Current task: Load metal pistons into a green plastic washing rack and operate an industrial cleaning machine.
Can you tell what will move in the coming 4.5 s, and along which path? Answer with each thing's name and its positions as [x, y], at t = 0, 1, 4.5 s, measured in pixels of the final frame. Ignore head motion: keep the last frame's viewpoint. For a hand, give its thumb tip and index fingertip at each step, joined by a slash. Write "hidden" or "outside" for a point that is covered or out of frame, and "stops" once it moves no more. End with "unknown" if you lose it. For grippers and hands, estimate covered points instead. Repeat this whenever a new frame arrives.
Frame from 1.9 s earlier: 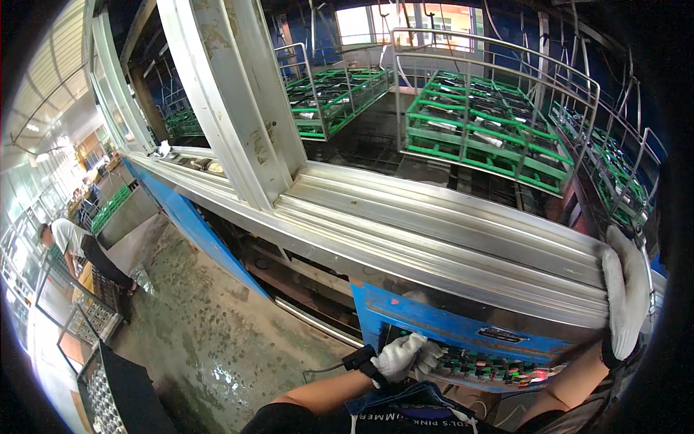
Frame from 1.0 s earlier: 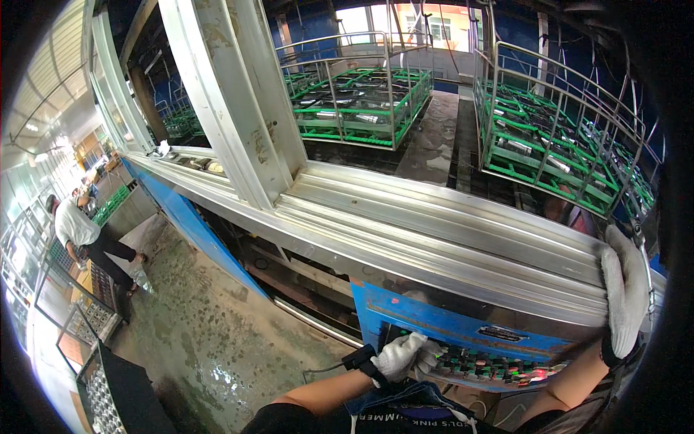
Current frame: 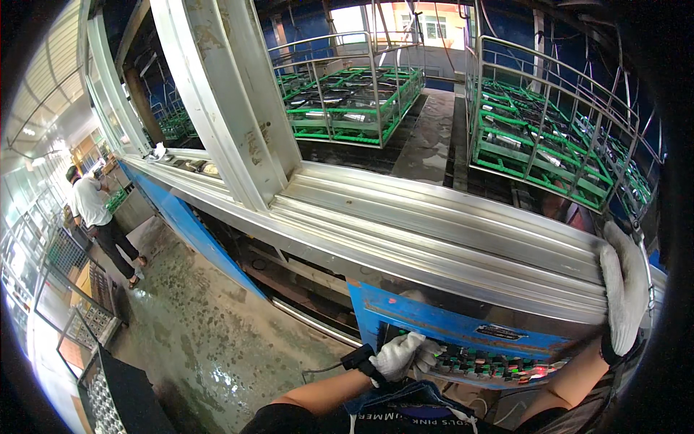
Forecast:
left hand: [419, 331]/[436, 350] [420, 351]/[428, 345] [431, 353]/[440, 344]

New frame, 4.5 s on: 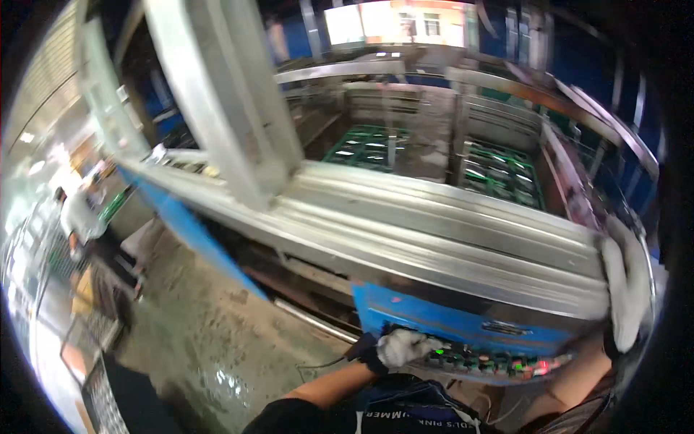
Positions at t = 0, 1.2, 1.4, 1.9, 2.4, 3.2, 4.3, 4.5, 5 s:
left hand: [434, 351]/[443, 341] [401, 329]/[403, 336] [404, 326]/[401, 333] [389, 330]/[391, 337] [407, 332]/[410, 333] [417, 325]/[419, 329] stops
right hand: [618, 246]/[620, 228] [509, 386]/[509, 387] [511, 381]/[506, 387] [517, 365]/[509, 372] [523, 359]/[518, 367] [522, 372]/[525, 363] [528, 356]/[524, 361] stops

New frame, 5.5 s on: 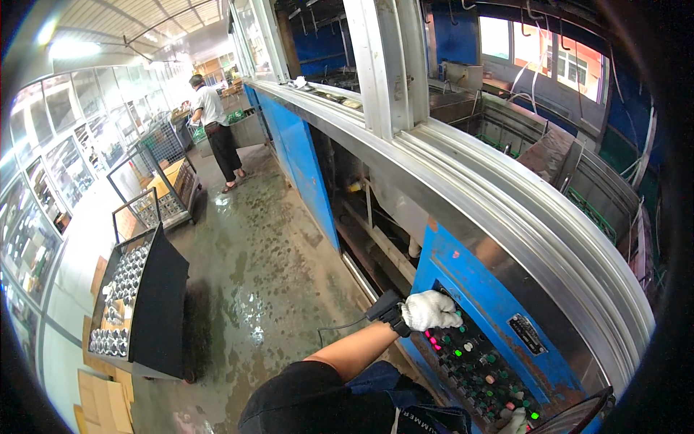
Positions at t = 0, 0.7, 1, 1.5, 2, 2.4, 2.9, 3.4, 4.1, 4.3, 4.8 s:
left hand: [457, 325]/[450, 320] [461, 323]/[449, 319] [460, 324]/[446, 320] [460, 323]/[448, 318] [456, 323]/[444, 318] [446, 323]/[446, 319] [455, 423]/[468, 412] [482, 429]/[495, 430] [541, 394]/[529, 409] [547, 387]/[532, 405] [558, 380]/[546, 398]
right hand: [521, 410]/[514, 415] [522, 410]/[513, 415] [521, 412]/[509, 420] [523, 411]/[514, 416] [522, 411]/[514, 415] [517, 413]/[509, 413] [509, 411]/[497, 413] [506, 408]/[506, 408] unknown

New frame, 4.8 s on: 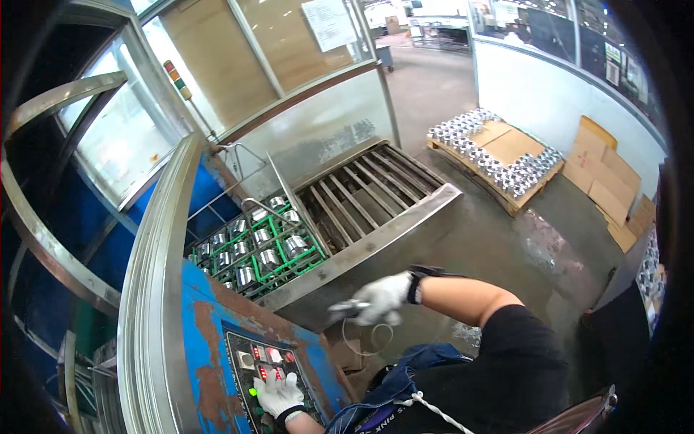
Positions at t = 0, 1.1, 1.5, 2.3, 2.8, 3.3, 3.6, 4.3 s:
metal air blow gun with hose: [350, 308] [467, 298] [464, 299] [458, 291] [466, 299] [458, 298] [469, 297] [468, 291]
left hand: [250, 381]/[265, 370] [241, 379]/[248, 376] [255, 390]/[251, 377] [237, 393]/[244, 391] stops
right hand: [365, 327]/[352, 318] [473, 312]/[481, 312] [466, 314]/[474, 315] [459, 305]/[467, 306] [471, 310]/[478, 310] [458, 308]/[466, 310] [473, 310]/[480, 311] [469, 303]/[476, 304]

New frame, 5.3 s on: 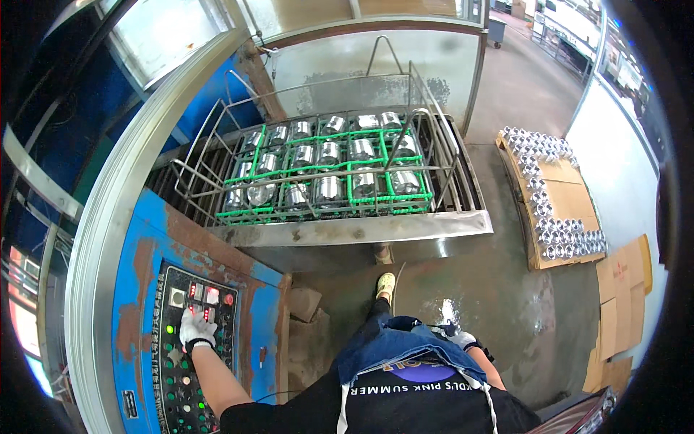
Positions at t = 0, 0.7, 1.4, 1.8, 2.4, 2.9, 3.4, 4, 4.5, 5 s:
metal air blow gun with hose: [445, 331] [441, 222] [333, 141] [273, 171] [289, 152] [252, 160] [281, 163] [347, 155] [383, 135] [387, 128]
left hand: [182, 308]/[196, 309] [176, 310]/[190, 312] [178, 321]/[191, 325] [182, 325]/[191, 327] [179, 326]/[189, 326] [175, 325]/[185, 326] [172, 328]/[182, 330] [175, 282]/[184, 284] [216, 177]/[210, 182] [210, 176]/[206, 183]
right hand: [440, 338]/[450, 339] [433, 228]/[437, 222] [329, 151]/[335, 141] [276, 176]/[284, 176] [289, 164]/[294, 162] [249, 171]/[260, 166] [285, 174]/[293, 175] [350, 169]/[360, 165] [386, 150]/[391, 152] [391, 141]/[395, 143]

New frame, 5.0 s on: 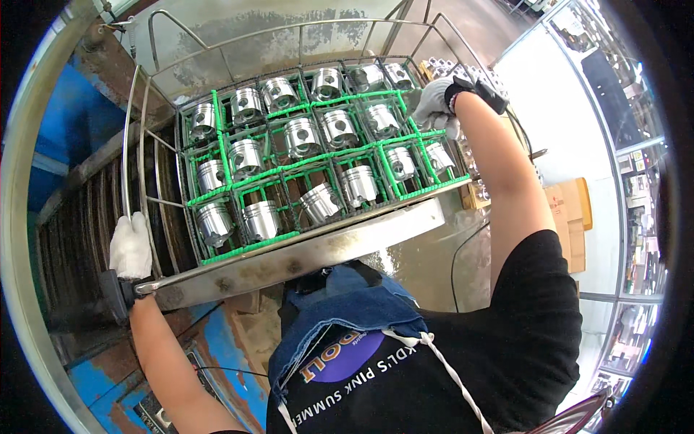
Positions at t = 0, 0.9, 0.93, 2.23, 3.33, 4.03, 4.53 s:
metal air blow gun with hose: [416, 102] [417, 89] [417, 88] [307, 94] [213, 69] [281, 45] [339, 47]
left hand: [135, 216]/[133, 228] [132, 217]/[129, 233] [132, 216]/[130, 233] [140, 211]/[137, 221] [141, 193]/[140, 209] [138, 193]/[137, 210] [133, 193]/[130, 209]
right hand: [423, 123]/[427, 126] [411, 72]/[419, 78] [410, 75]/[420, 79] [298, 98]/[320, 108] [205, 82]/[221, 88] [274, 58]/[288, 66] [335, 54]/[345, 60]

